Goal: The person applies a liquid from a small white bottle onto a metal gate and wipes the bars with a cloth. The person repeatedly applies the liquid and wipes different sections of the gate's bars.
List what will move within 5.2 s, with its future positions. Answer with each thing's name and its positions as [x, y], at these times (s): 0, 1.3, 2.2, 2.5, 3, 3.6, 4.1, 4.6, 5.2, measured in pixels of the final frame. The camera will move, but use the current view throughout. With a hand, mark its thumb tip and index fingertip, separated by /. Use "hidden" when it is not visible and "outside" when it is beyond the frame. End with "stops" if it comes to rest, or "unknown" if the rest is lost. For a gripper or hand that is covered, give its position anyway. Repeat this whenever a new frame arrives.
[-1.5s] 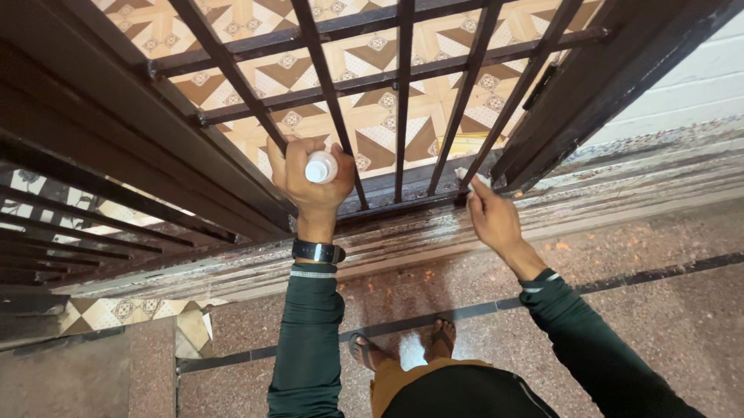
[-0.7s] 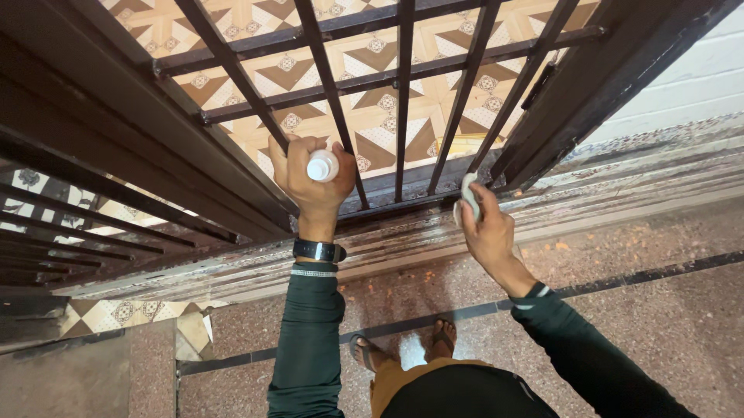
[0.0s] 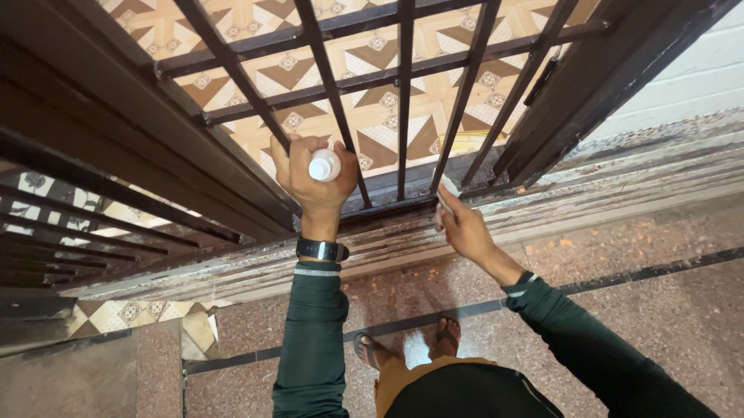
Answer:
small pale grey cloth: [446, 195] [545, 85] [536, 80] [504, 122] [517, 95] [484, 144] [466, 174] [462, 184] [534, 67]
right hand: [443, 213]/[438, 184] [563, 70]/[550, 84] [537, 86]/[526, 82] [505, 133]/[492, 113] [508, 99]/[498, 98] [477, 144]/[478, 145] [461, 175]/[462, 172] [458, 185]/[458, 184] [529, 70]/[517, 76]

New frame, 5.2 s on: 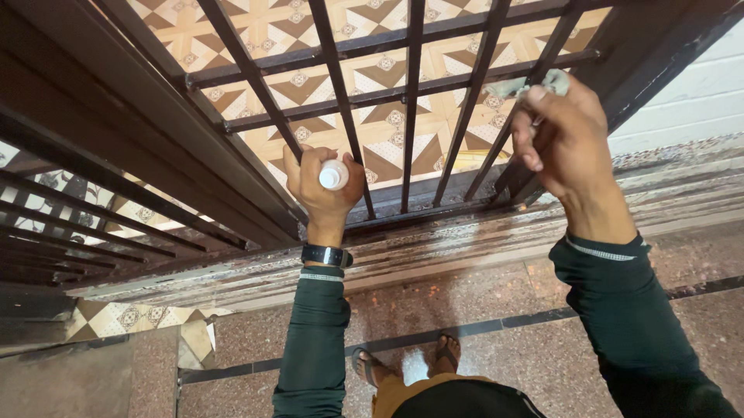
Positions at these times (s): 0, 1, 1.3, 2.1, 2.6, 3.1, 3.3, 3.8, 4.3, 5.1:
small pale grey cloth: [537, 86] [467, 192] [466, 193] [525, 96] [497, 142] [473, 182] [467, 191] [522, 154] [573, 57] [575, 66]
right hand: [532, 89]/[521, 94] [464, 194]/[459, 190] [464, 199]/[459, 192] [515, 91]/[502, 101] [490, 140]/[482, 147] [466, 183]/[460, 184] [462, 196]/[456, 192] [530, 146]/[508, 145] [584, 56]/[555, 38] [602, 51]/[539, 73]

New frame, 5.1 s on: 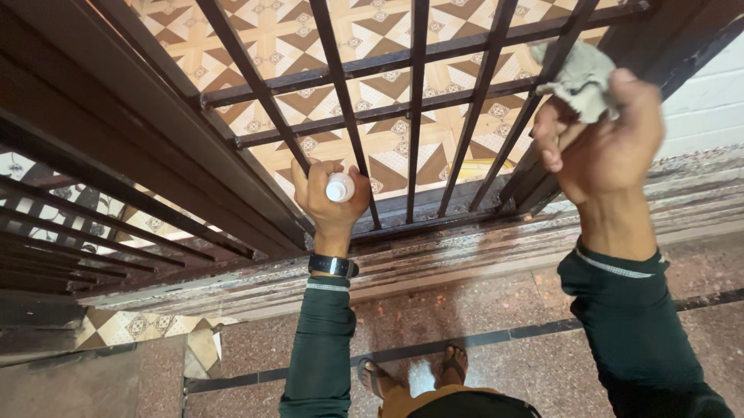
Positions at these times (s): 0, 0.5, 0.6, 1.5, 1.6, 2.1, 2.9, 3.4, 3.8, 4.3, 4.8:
small clear spray bottle with white cap: [339, 187] [340, 186] [340, 187] [342, 187] [340, 186] [338, 186] [329, 189] stops
small pale grey cloth: [579, 79] [554, 73] [550, 76] [549, 84] [540, 101] [549, 153] [553, 180] [598, 156] [699, 80] [622, 78] [600, 42]
right hand: [606, 65]/[543, 86] [533, 60]/[531, 65] [529, 67]/[531, 65] [529, 72]/[534, 62] [522, 112]/[553, 73] [542, 166]/[527, 153] [548, 192]/[531, 181] [576, 155]/[598, 147] [677, 44]/[687, 80] [598, 94]/[600, 56] [608, 19]/[610, 2]

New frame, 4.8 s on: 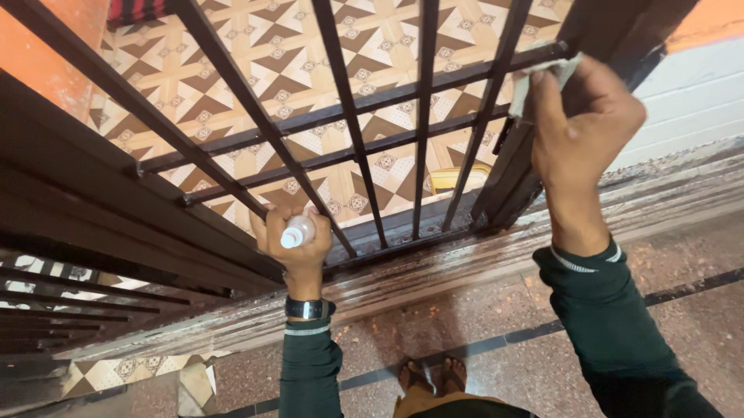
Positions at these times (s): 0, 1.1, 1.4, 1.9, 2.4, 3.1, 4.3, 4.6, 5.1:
small pale grey cloth: [539, 84] [525, 124] [496, 159] [475, 201] [473, 202] [466, 239] [460, 218] [436, 229] [435, 223]
left hand: [310, 210]/[295, 211] [313, 202]/[301, 206] stops
right hand: [544, 62]/[544, 48] [528, 111]/[525, 109] [499, 155]/[497, 152] [477, 197]/[477, 192] [474, 200]/[475, 197] [477, 235]/[469, 229] [460, 210]/[457, 209] [445, 228]/[437, 225] [433, 213]/[432, 216]

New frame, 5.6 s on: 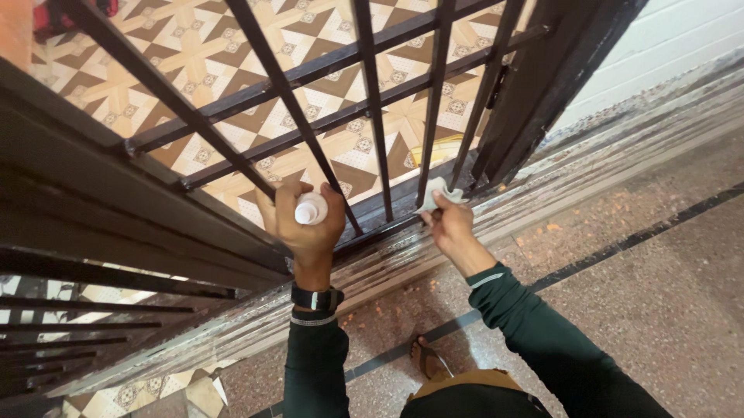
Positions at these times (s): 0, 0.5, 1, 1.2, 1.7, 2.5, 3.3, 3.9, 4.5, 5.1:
small clear spray bottle with white cap: [310, 209] [311, 209] [308, 211] [310, 211] [312, 211] [318, 213] [319, 213] [372, 284] [361, 282] [442, 216]
small pale grey cloth: [439, 195] [414, 218] [404, 208] [408, 215] [400, 205] [377, 227] [402, 245] [405, 230] [348, 247] [339, 274]
left hand: [323, 183]/[309, 190] [322, 185]/[310, 192] [318, 187]/[308, 194] [319, 186]/[307, 194] [323, 186]/[310, 194] [327, 188]/[316, 195] [326, 189]/[313, 196] [392, 269]/[341, 242] [372, 270]/[361, 256] [347, 277]/[329, 278]
right hand: [436, 193]/[436, 192] [408, 217]/[404, 216] [398, 201]/[397, 202] [411, 205]/[407, 207] [389, 205]/[390, 205] [366, 221]/[369, 221] [412, 252]/[401, 230] [400, 234]/[393, 231] [381, 313]/[362, 241] [416, 218]/[434, 192]

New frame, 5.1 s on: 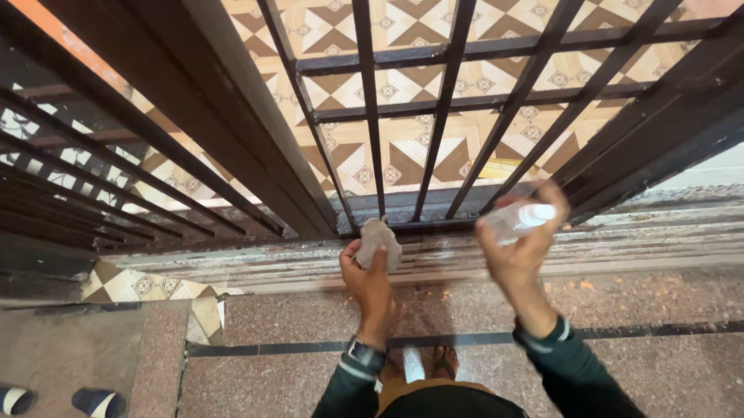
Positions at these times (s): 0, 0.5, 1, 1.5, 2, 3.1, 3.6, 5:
small clear spray bottle with white cap: [511, 222] [539, 147] [534, 152] [533, 154] [536, 153] stops
small pale grey cloth: [377, 244] [400, 235] [404, 230] [404, 212] [403, 205] [411, 209] [383, 233] [371, 219]
left hand: [383, 249]/[365, 244] [399, 233]/[383, 231] [399, 231]/[397, 224] [404, 209]/[409, 210] [400, 205]/[400, 204] [412, 211]/[416, 208] [376, 225]/[381, 223] [365, 214]/[374, 212]
right hand: [483, 215]/[514, 195] [495, 152]/[520, 138] [493, 150]/[518, 138] [490, 153]/[517, 139] [493, 150]/[521, 139] [499, 149]/[524, 137] stops

